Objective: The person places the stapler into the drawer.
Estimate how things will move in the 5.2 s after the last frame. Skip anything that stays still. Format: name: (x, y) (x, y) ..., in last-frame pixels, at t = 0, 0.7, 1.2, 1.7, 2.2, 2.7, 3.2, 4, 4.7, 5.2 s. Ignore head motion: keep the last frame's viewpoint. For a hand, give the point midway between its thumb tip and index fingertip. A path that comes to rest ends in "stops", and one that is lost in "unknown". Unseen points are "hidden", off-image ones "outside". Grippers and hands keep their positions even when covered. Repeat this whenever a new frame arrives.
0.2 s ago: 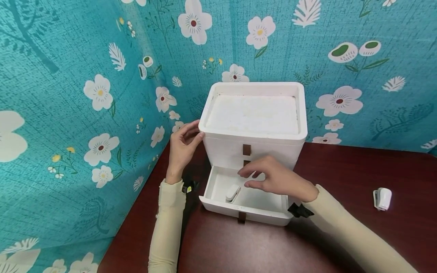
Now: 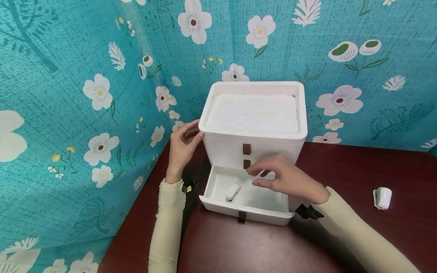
right hand: (253, 180) (292, 176) (314, 174) (344, 178) (369, 181) (387, 181) (396, 182) (397, 194) (391, 200) (391, 201)

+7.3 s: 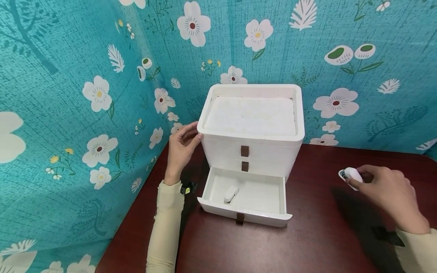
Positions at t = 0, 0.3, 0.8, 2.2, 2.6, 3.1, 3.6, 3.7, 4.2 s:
white mini stapler: (351, 177) (337, 173) (323, 171) (288, 170) (275, 171) (263, 174) (253, 178) (251, 179) (244, 183)
right hand: (360, 179) (343, 174) (328, 173) (290, 173) (277, 174) (265, 176) (256, 181) (254, 181) (249, 184)

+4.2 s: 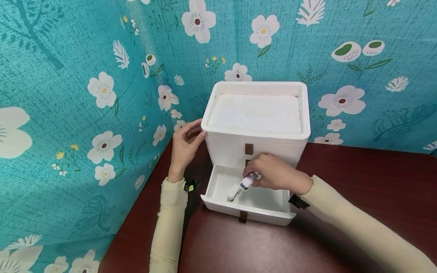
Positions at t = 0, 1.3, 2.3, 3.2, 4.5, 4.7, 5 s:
white mini stapler: (249, 181) (243, 193) (245, 195) stops
right hand: (253, 182) (250, 192) (253, 189) (253, 191) (244, 187) stops

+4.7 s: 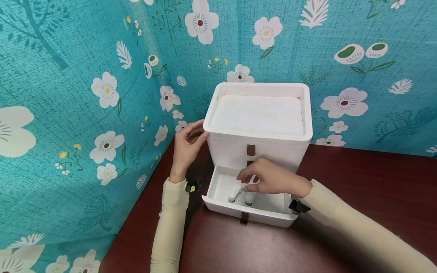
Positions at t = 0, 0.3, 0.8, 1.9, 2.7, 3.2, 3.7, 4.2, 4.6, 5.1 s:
white mini stapler: (250, 197) (250, 197) (250, 197) (250, 197) (250, 197) (250, 197) (252, 186) (253, 180) (252, 178) (252, 175)
white drawer with brown pull tab: (249, 197) (249, 197) (249, 197) (249, 197) (249, 196) (248, 194) (250, 189) (250, 184) (251, 183) (251, 180)
right hand: (245, 187) (247, 188) (252, 193) (251, 226) (251, 230) (250, 226) (253, 213) (253, 204) (252, 201) (254, 194)

